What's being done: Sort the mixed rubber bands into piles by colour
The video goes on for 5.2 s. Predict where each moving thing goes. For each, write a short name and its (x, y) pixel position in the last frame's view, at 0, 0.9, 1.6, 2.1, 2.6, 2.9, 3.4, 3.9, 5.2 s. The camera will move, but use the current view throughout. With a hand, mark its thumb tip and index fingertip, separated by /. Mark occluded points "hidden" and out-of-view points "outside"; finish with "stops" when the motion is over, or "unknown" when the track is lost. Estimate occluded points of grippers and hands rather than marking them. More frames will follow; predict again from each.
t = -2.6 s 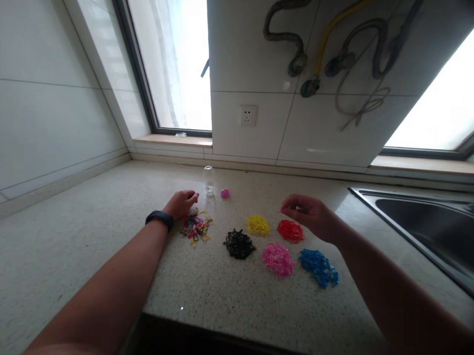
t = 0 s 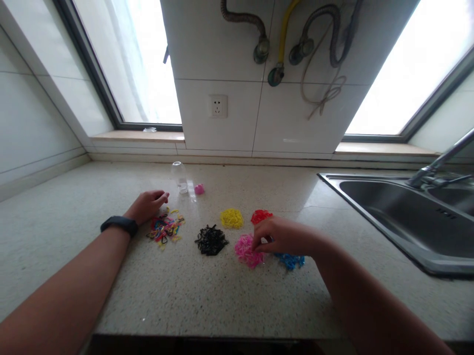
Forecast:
red rubber band: hidden hidden hidden (170, 218) (182, 207) (206, 202) (232, 211) (244, 226) (253, 239)
left hand: (170, 196)/(165, 202) (170, 200)/(169, 196) (166, 214)/(170, 212) (171, 214)/(175, 211) (184, 208)/(182, 210) (205, 204)/(207, 204) (231, 217)/(234, 211) (237, 228)/(238, 225) (246, 241)/(247, 239)
right hand: (256, 251)/(254, 255) (277, 192)/(274, 195) stops

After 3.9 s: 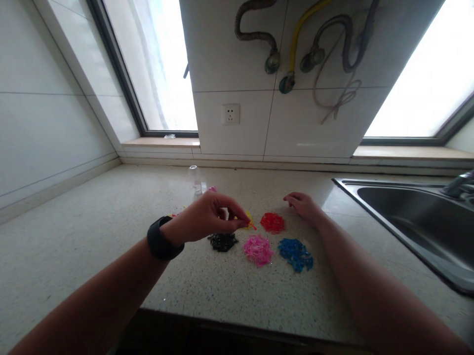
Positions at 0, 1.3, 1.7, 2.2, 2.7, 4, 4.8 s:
red rubber band: (252, 225) (260, 237) (263, 226) (272, 215) hidden hidden hidden
left hand: (245, 225)/(247, 223) (253, 237)/(254, 236) (256, 226)/(260, 225) (270, 218)/(272, 213) (266, 218)/(273, 215) (275, 353)/(255, 343) outside/(267, 353)
right hand: (286, 198)/(283, 201) (285, 199)/(282, 201) (284, 199)/(282, 203) (283, 200)/(281, 204) (283, 200)/(280, 203) (283, 200)/(281, 204) (276, 201)/(273, 200)

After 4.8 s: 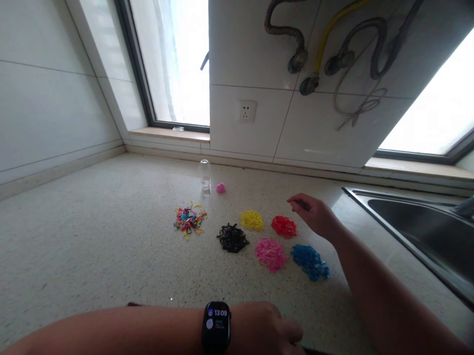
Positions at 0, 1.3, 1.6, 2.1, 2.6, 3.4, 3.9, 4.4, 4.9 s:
yellow rubber band: hidden (210, 215) (221, 215) (269, 217) (265, 222) (271, 217) (270, 216) (269, 220) (271, 220)
right hand: (291, 204)/(287, 203) (212, 212)/(217, 213) (224, 216)/(226, 217) (268, 216)/(266, 219) (265, 223)/(264, 225) (272, 219)/(272, 221) (270, 224)/(274, 221) (268, 225)/(271, 220) (268, 224)/(271, 222)

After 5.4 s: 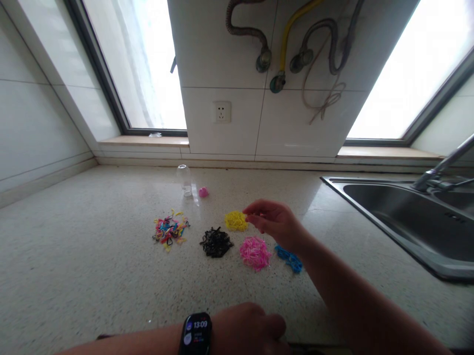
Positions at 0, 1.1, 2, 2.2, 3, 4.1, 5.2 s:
yellow rubber band: (245, 216) (259, 204) (253, 207) (248, 208) hidden hidden hidden
left hand: outside outside outside outside outside outside (173, 214)/(178, 214)
right hand: (246, 218)/(242, 215) (255, 207)/(258, 206) (251, 205)/(251, 203) (249, 209)/(247, 207) (238, 230)/(230, 221) (281, 197)/(274, 197) (277, 200)/(271, 200)

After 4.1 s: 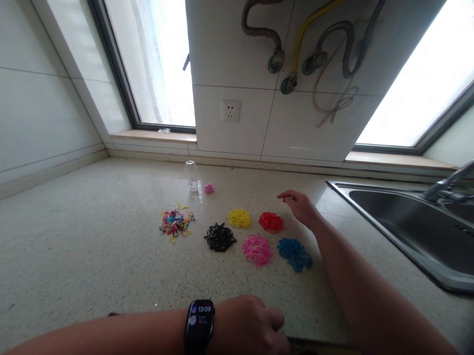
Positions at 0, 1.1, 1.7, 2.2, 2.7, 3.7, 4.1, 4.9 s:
light pink rubber band: hidden hidden hidden (229, 211) (264, 255) (263, 254) (266, 259) (277, 269)
left hand: outside (180, 208)/(184, 208) (182, 210)/(181, 211) (229, 213)/(227, 214) (269, 251)/(262, 255) (265, 254)/(260, 267) (264, 251)/(259, 266) (272, 267)/(265, 272)

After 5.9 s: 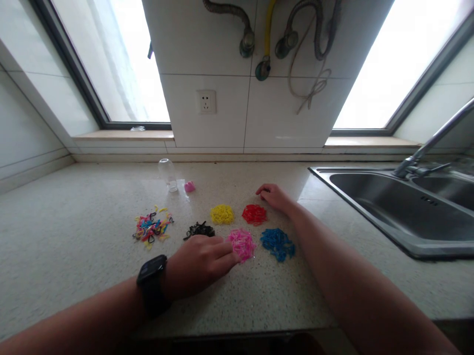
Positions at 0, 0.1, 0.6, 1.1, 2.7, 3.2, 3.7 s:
blue rubber band: hidden hidden hidden hidden hidden (157, 221) (203, 207)
left hand: (232, 260)/(238, 261) (232, 260)/(236, 262) (230, 263)/(233, 266) (249, 328)/(248, 318) outside/(238, 350) outside/(231, 351) outside/(250, 346)

